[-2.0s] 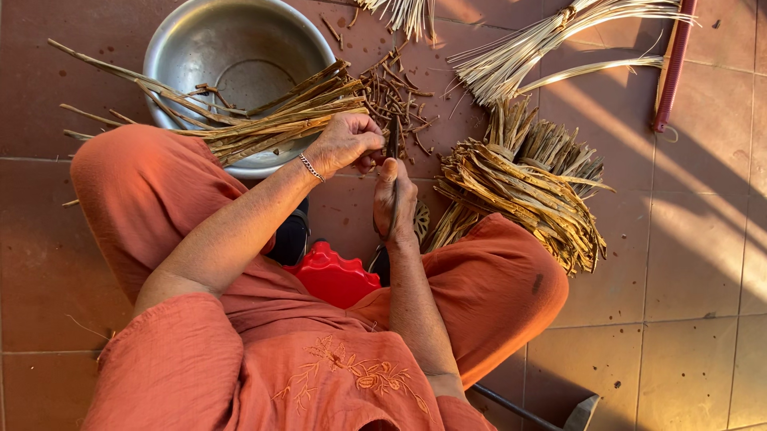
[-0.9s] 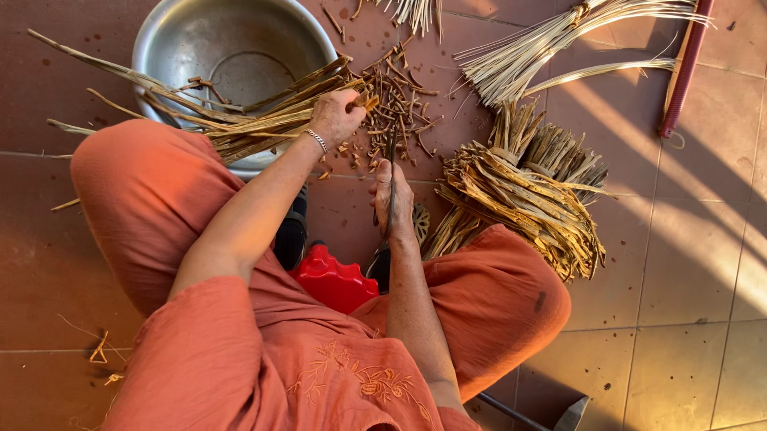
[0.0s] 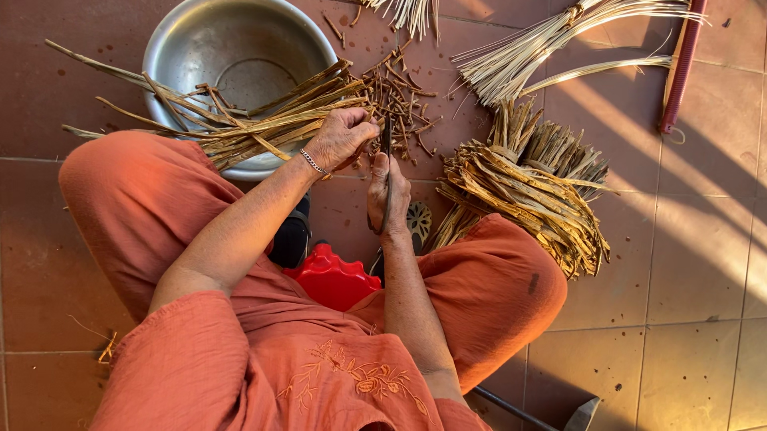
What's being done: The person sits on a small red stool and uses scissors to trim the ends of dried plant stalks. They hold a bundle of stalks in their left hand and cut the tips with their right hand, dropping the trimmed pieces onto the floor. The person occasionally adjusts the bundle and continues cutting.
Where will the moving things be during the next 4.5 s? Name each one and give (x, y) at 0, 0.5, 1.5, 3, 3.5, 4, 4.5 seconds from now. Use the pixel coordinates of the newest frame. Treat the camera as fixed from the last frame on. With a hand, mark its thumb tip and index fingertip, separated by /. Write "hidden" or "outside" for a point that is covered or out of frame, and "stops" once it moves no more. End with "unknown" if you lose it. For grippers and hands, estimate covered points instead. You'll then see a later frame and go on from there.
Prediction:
left hand: (378, 129)/(373, 135) (321, 61)/(315, 54) (368, 121)/(365, 120) (333, 83)/(324, 76) (354, 102)/(349, 95) (362, 128)/(359, 125) (366, 125)/(365, 122)
right hand: (381, 158)/(375, 166) (401, 146)/(384, 150) (376, 148)/(362, 163) (398, 151)/(379, 156) (385, 152)/(374, 162) (370, 150)/(360, 152) (372, 152)/(363, 161)

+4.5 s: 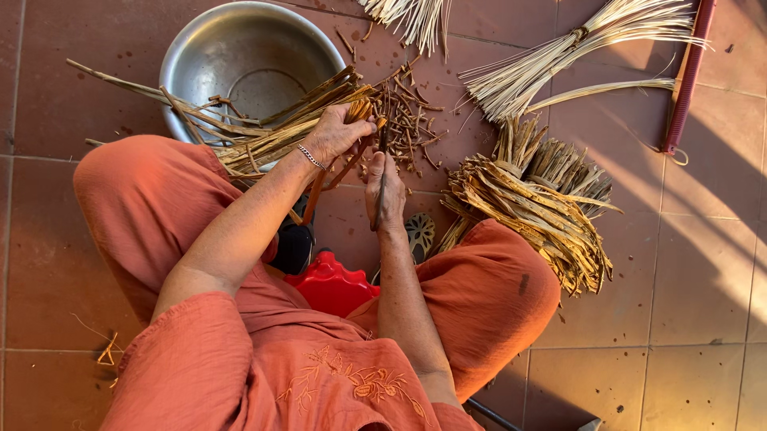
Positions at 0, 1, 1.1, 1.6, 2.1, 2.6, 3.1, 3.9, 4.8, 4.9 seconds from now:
black metal scissors: (382, 168) (381, 173) (383, 173) (396, 174) (395, 173) (384, 171) (382, 173) (389, 181) (380, 168) (380, 164)
bundle of golden dried stalks: (288, 144) (292, 146) (293, 146) (285, 135) (282, 139) (285, 140) (289, 143) (295, 153) (278, 131) (279, 128)
left hand: (374, 127)/(373, 124) (374, 137)/(374, 140) (375, 140)/(374, 142) (333, 76)/(324, 70) (351, 114)/(346, 105) (375, 129)/(374, 124) (378, 134)/(373, 131) (356, 96)/(357, 98) (349, 105)/(343, 97) (351, 105)/(345, 95)
right hand: (379, 153)/(371, 162) (381, 160)/(370, 168) (385, 160)/(370, 167) (411, 155)/(385, 158) (401, 155)/(381, 160) (384, 152)/(375, 149) (380, 158)/(375, 157) (405, 162)/(381, 166) (377, 146)/(365, 154) (377, 145)/(365, 153)

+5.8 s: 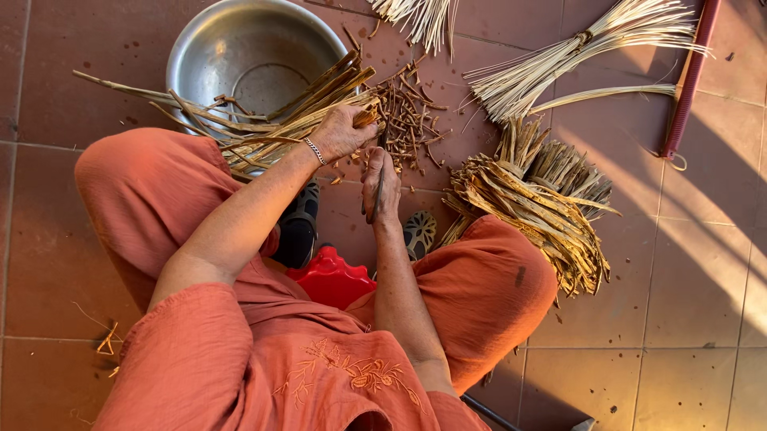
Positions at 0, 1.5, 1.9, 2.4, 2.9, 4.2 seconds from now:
black metal scissors: (381, 168) (380, 170) (397, 167) (390, 173) (391, 168) (397, 170)
left hand: (374, 129)/(367, 134) (375, 127)/(370, 132) (344, 91)/(339, 95) (363, 104)/(359, 96) (365, 109)/(362, 96) (341, 72)/(340, 76)
right hand: (380, 150)/(371, 152) (378, 155)/(369, 157) (402, 149)/(382, 156) (383, 154)/(380, 163) (387, 149)/(378, 159) (403, 150)/(386, 155)

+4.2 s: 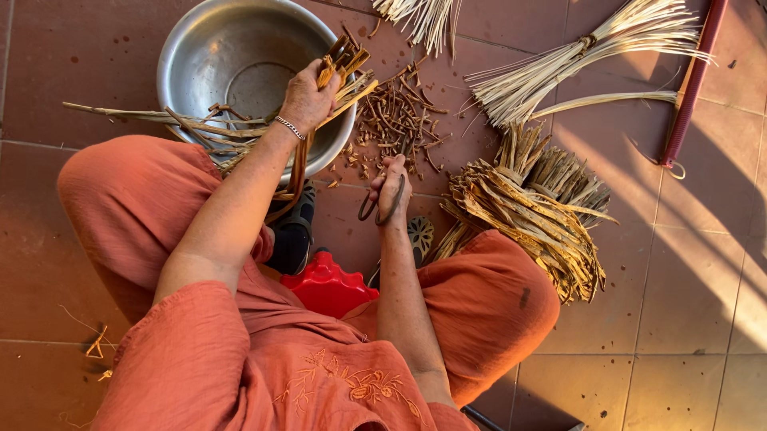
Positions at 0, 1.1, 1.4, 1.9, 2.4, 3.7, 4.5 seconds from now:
bundle of golden dried stalks: (300, 141) (314, 154) (312, 167) (318, 170) (297, 137) (325, 171) (320, 162)
left hand: (338, 76)/(337, 81) (384, 125)/(376, 127) (377, 137)/(373, 138) (380, 139)/(374, 145) (348, 76)/(337, 72) (382, 141)/(376, 138) (362, 113)/(357, 110)
right hand: (400, 157)/(382, 162) (386, 153)/(376, 156) (383, 158)/(376, 159) (382, 160)/(373, 166) (399, 157)/(378, 163) (382, 161)/(379, 163) (396, 160)/(382, 165)

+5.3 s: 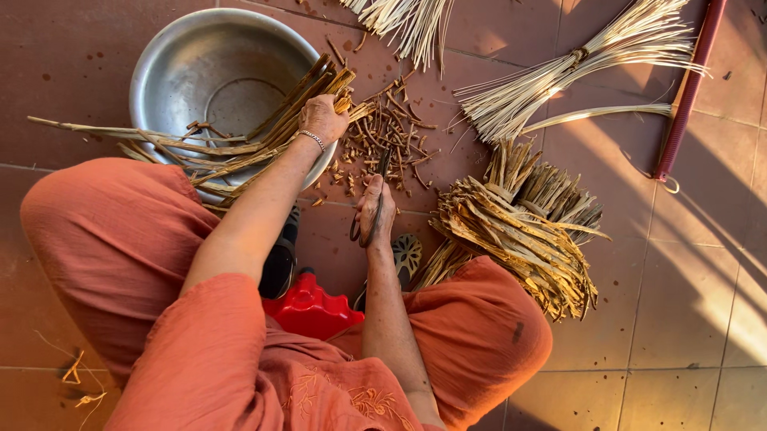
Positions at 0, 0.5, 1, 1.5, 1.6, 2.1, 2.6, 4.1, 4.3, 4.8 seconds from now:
black metal scissors: (378, 198) (373, 201) (375, 202) (361, 202) (360, 202) (359, 204) (378, 202) (360, 199) stops
bundle of golden dried stalks: (285, 153) (254, 173) (264, 224) (278, 229) (277, 231) (282, 230) (271, 217) (292, 211) (293, 214) (301, 208)
left hand: (347, 112)/(339, 101) (328, 138)/(320, 133) (337, 173)/(336, 167) (355, 160)/(349, 157) (354, 159)/(350, 158) (356, 164)/(351, 165) (330, 149)/(330, 141) (352, 157)/(348, 158) (352, 159)/(348, 160) (355, 164)/(353, 162)
right hand: (377, 178)/(365, 180) (376, 182)/(362, 183) (375, 180)/(369, 176) (359, 187)/(353, 181) (358, 187)/(350, 185) (357, 189)/(351, 189) (384, 182)/(367, 180) (363, 182)/(348, 196) stops

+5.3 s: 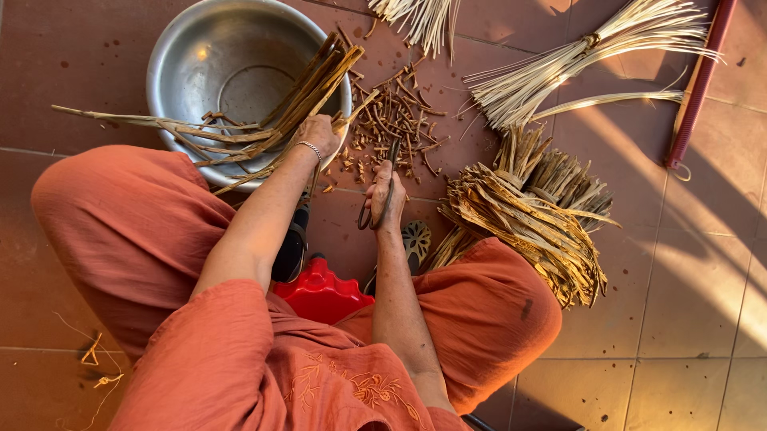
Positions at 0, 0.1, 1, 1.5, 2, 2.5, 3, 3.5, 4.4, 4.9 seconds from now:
black metal scissors: (386, 184) (387, 183) (441, 188) (497, 226) (643, 384) (624, 366) (627, 365) (630, 356) (567, 268) (506, 224)
bundle of golden dried stalks: (300, 165) (299, 163) (361, 185) (386, 126) (468, 174) (512, 200) (517, 211) (513, 218) stops
bunch of brown dried stalks: (306, 92) (306, 92) (306, 92) (306, 92) (306, 92) (306, 92) (306, 92) (306, 92) (296, 106) (292, 106)
left hand: (337, 136)/(332, 133) (340, 135)/(331, 131) (437, 160)/(437, 154) (488, 68)/(485, 70) (562, 75)/(557, 85) (484, 148)/(479, 160) (482, 194)/(470, 189) (443, 150)/(429, 150) (315, 93)/(311, 84) (339, 81)/(334, 77)
right hand: (387, 163)/(374, 171) (386, 164)/(375, 172) (417, 180)/(439, 164) (491, 212)/(501, 200) (655, 369)/(661, 355) (633, 352)/(636, 341) (637, 349)/(637, 338) (636, 340)/(638, 329) (558, 257)/(562, 241) (494, 218)/(495, 200)

